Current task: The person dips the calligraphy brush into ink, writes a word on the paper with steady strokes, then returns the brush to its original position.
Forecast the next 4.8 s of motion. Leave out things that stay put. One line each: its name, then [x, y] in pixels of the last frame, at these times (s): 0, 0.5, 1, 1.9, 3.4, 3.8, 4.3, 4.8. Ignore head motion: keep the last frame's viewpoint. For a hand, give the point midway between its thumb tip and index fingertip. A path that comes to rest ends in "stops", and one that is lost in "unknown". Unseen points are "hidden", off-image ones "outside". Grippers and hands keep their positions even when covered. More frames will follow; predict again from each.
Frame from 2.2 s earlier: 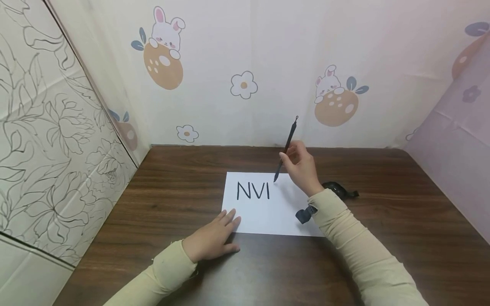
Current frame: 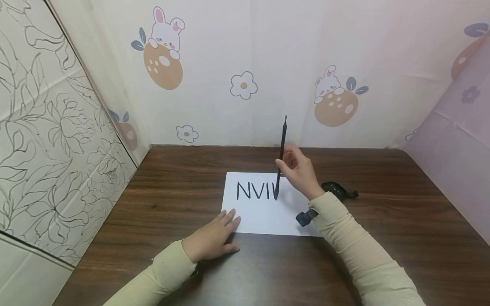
black calligraphy brush: [281, 159] [287, 149] [288, 151] [288, 153] [284, 158] [281, 159] [278, 161] [289, 154]
right hand: [287, 157] [293, 149] [293, 151] [293, 153] [289, 156] [286, 158] [283, 159] [294, 152]

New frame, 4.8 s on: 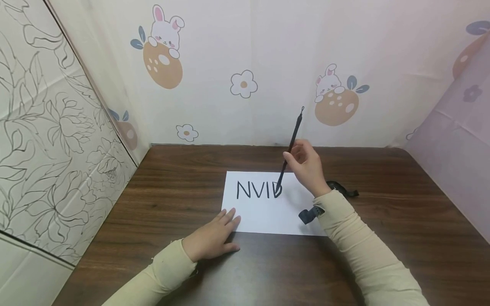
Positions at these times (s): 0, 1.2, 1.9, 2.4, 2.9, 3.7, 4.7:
black calligraphy brush: [289, 153] [299, 151] [297, 155] [296, 157] [296, 159] [300, 155] [306, 152]
right hand: [294, 151] [305, 152] [302, 156] [302, 157] [302, 157] [307, 154] [312, 153]

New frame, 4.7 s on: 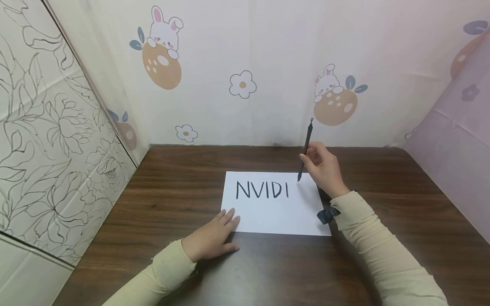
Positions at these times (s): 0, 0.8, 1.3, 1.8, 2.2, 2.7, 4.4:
black calligraphy brush: [305, 151] [303, 156] [302, 158] [299, 162] [299, 162] [309, 153] [317, 155]
right hand: [311, 152] [309, 156] [308, 158] [305, 161] [305, 162] [316, 153] [323, 155]

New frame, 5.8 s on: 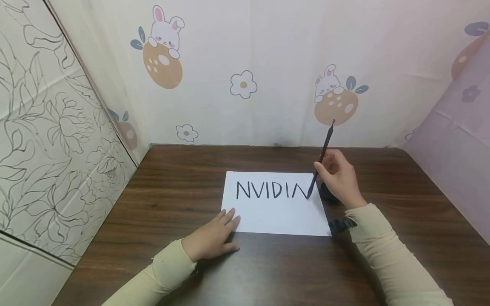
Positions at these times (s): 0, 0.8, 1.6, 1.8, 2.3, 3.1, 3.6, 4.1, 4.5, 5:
black calligraphy brush: [320, 162] [315, 157] [315, 157] [317, 157] [319, 158] [324, 151] [335, 139] [355, 136] [360, 141] [360, 154]
right hand: [326, 161] [321, 155] [321, 156] [322, 157] [325, 157] [329, 151] [341, 137] [361, 130] [367, 135] [371, 147]

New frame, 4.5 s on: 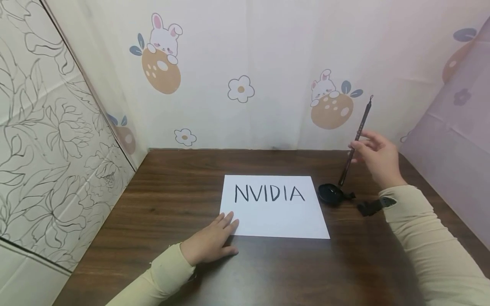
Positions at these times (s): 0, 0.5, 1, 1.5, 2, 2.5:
black calligraphy brush: [355, 144] [356, 156] [354, 170] [351, 177] [348, 181] [346, 184]
right hand: [362, 138] [367, 149] [362, 162] [359, 166] [356, 170] [354, 173]

